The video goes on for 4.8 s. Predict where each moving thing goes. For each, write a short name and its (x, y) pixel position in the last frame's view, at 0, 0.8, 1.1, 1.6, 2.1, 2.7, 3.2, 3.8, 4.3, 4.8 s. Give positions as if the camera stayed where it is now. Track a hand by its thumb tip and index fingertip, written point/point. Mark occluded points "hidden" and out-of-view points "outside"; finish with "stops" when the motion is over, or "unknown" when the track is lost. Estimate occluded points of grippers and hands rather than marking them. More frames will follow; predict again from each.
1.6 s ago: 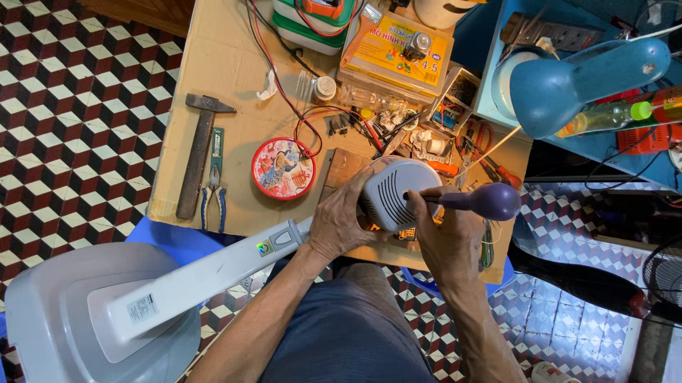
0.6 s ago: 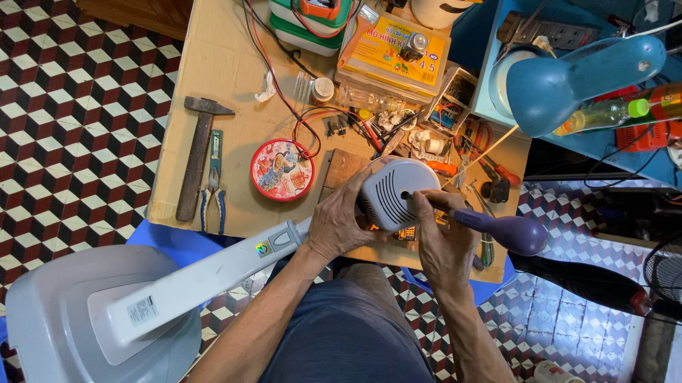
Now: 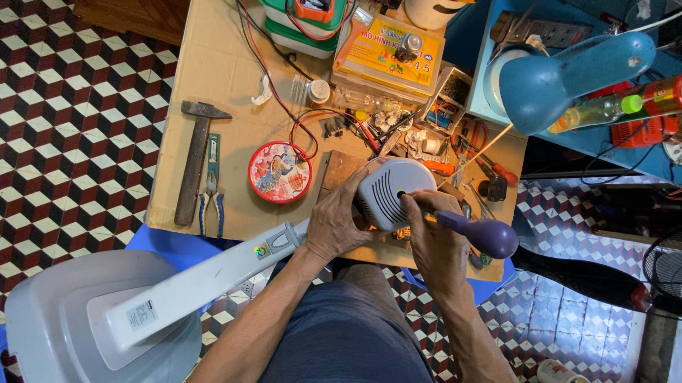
purple-handled screwdriver: (467, 228) (470, 218) (463, 217) (462, 211) (438, 194) (459, 189) (447, 198) (440, 193) (427, 168) (416, 158)
grey-white pedestal fan body with vented motor housing: (394, 194) (393, 194) (392, 194) (390, 192) (389, 192) (388, 191) (390, 189) (389, 189) (382, 184) (374, 190)
left hand: (388, 238)/(361, 168) (386, 236)/(361, 168) (387, 235)/(360, 167) (385, 238)/(358, 167) (385, 235)/(359, 166) (385, 234)/(360, 166) (386, 232)/(359, 166) (385, 233)/(359, 165) (386, 228)/(356, 163) (389, 223)/(352, 157)
right hand: (403, 204)/(413, 197) (406, 198)/(410, 197) (404, 198)/(414, 195) (396, 196)/(414, 192) (396, 194)/(407, 188) (403, 199)/(412, 181) (407, 203)/(406, 193) (398, 198)/(399, 187) (396, 188)/(404, 183) (404, 193)/(412, 180)

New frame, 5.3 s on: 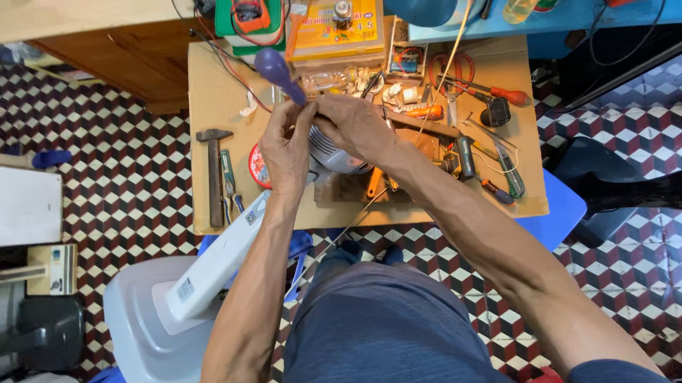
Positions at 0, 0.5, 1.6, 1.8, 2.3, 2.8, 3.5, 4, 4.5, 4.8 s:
purple-handled screwdriver: (288, 85) (258, 102) (288, 86) (313, 89) (331, 89) (335, 86) (325, 93) (319, 96) (317, 87) (310, 81)
grey-white pedestal fan body with vented motor housing: (334, 152) (334, 152) (346, 122) (343, 123) (342, 121) (341, 119) (335, 118) (335, 128) stops
left hand: (312, 109)/(304, 105) (310, 125)/(304, 121) (324, 114)/(320, 110) (329, 117)/(319, 109) (332, 117)/(323, 110) (329, 112)/(323, 105) (326, 114)/(320, 106) (328, 121)/(321, 111) (327, 119)/(318, 112) (320, 119)/(319, 109)
right hand: (312, 121)/(309, 109) (447, 119)/(443, 109) (250, 106)/(225, 60) (279, 99)/(285, 69) (301, 98)/(331, 82) (309, 99)/(337, 76) (302, 89)/(322, 76) (289, 107)/(322, 86) (289, 101)/(325, 77) (288, 96)/(301, 70)

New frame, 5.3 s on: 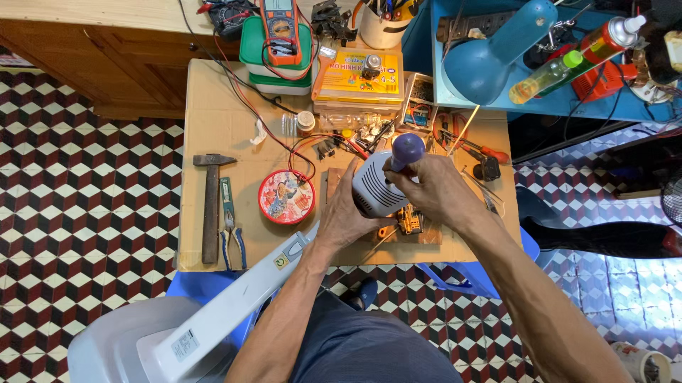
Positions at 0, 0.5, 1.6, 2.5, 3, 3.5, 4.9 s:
purple-handled screwdriver: (403, 157) (421, 170) (496, 179) (523, 223) (449, 192) (440, 188) (440, 188)
grey-white pedestal fan body with vented motor housing: (380, 185) (380, 185) (387, 185) (355, 188) stops
left hand: (395, 227)/(354, 158) (386, 222)/(352, 166) (390, 225)/(347, 160) (410, 222)/(417, 225) (427, 239)/(425, 238) (421, 232)/(421, 235) (283, 172)/(279, 168)
right hand: (388, 175)/(387, 167) (391, 183)/(393, 173) (424, 172)/(424, 170) (489, 228)/(473, 232) (463, 209)/(462, 202) (443, 165)/(441, 165) (469, 150)/(464, 149)

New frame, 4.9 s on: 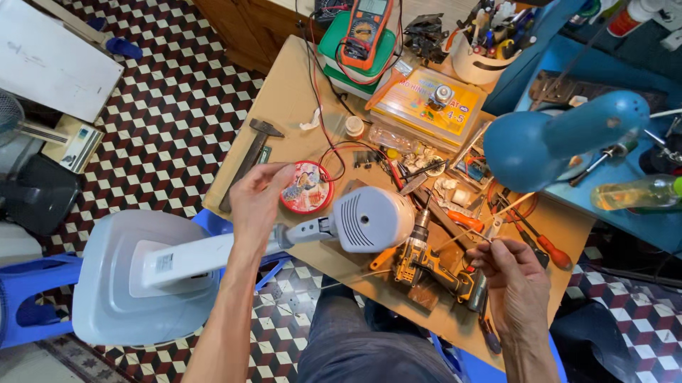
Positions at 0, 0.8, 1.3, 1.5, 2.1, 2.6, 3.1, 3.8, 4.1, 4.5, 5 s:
small metal screw: (482, 237) (424, 181) (421, 181) (422, 182) (445, 181) (427, 200) (478, 243) hidden hidden hidden hidden
left hand: (290, 173)/(291, 167) (342, 176)/(345, 165) (342, 175)/(347, 163) (348, 171)/(350, 162) (350, 185)/(352, 185) (281, 147)/(284, 149) (273, 160)/(277, 162) (323, 215)/(323, 220) (427, 278)/(427, 283) (421, 257)/(423, 270) (419, 249)/(421, 264)
right hand: (502, 247)/(498, 242) (428, 188)/(426, 185) (431, 188)/(425, 186) (432, 191)/(426, 190) (444, 192)/(428, 188) (428, 210)/(430, 203) (475, 253)/(476, 250) (483, 259)/(484, 257) (485, 248)/(486, 244) (469, 249)/(469, 244) (450, 243)/(452, 243)

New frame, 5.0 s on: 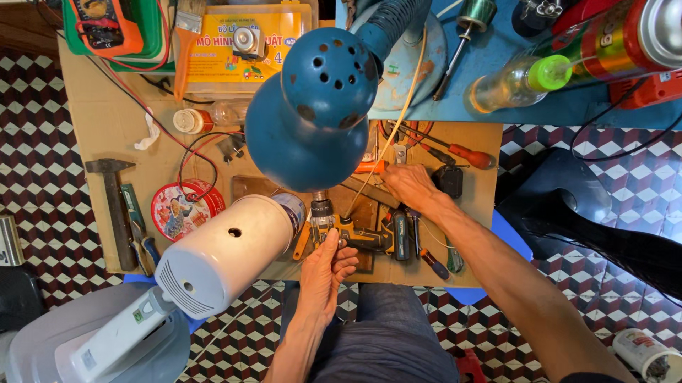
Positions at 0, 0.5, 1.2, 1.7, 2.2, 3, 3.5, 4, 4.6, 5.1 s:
small metal screw: hidden hidden hidden hidden hidden (296, 172) (353, 196) (359, 209) (355, 207) hidden
left hand: (329, 236)/(344, 244) (331, 232)/(347, 240) (306, 244)/(320, 252) (301, 239)/(311, 239) (273, 352)/(283, 353) (147, 339)/(146, 332) (322, 267)/(333, 249) (330, 262)/(340, 249) (223, 349)/(232, 349) (226, 183)/(229, 177)
right hand: (388, 182)/(390, 181) (409, 177)/(413, 181) (318, 257)/(318, 246) (315, 242)/(314, 233) (283, 191)/(275, 188) (301, 177)/(303, 172) (383, 188)/(366, 194) (392, 203)/(372, 208) (368, 213)/(366, 207) (319, 194)/(324, 192)

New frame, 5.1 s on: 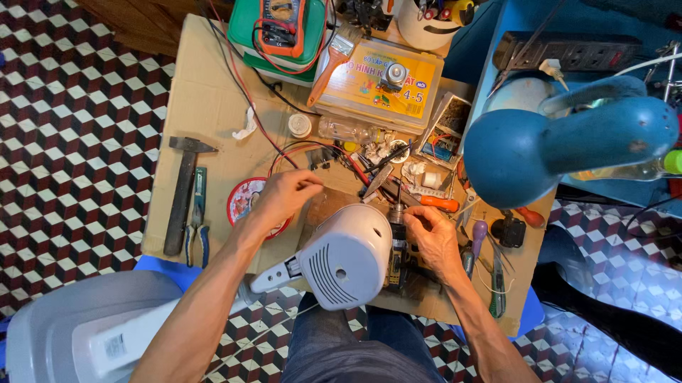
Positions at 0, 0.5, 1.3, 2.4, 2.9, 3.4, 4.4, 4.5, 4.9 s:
small white plastic tube knob: hidden (369, 202) (384, 194) (462, 290) (488, 309) (476, 314) (515, 317) (516, 318) (519, 322)
left hand: (318, 189)/(318, 184) (351, 203)/(352, 198) (292, 194)/(294, 190) (426, 308)/(425, 299) (454, 301)/(461, 292) (456, 302)/(471, 300) (480, 310)/(482, 307) stops
right hand: (407, 218)/(406, 217) (383, 204)/(386, 202) (395, 188)/(397, 183) (483, 288)/(475, 279) (498, 329)/(510, 330) (535, 353)/(531, 333) (542, 335)/(542, 314) (541, 339)/(539, 317) (550, 342)/(551, 326)

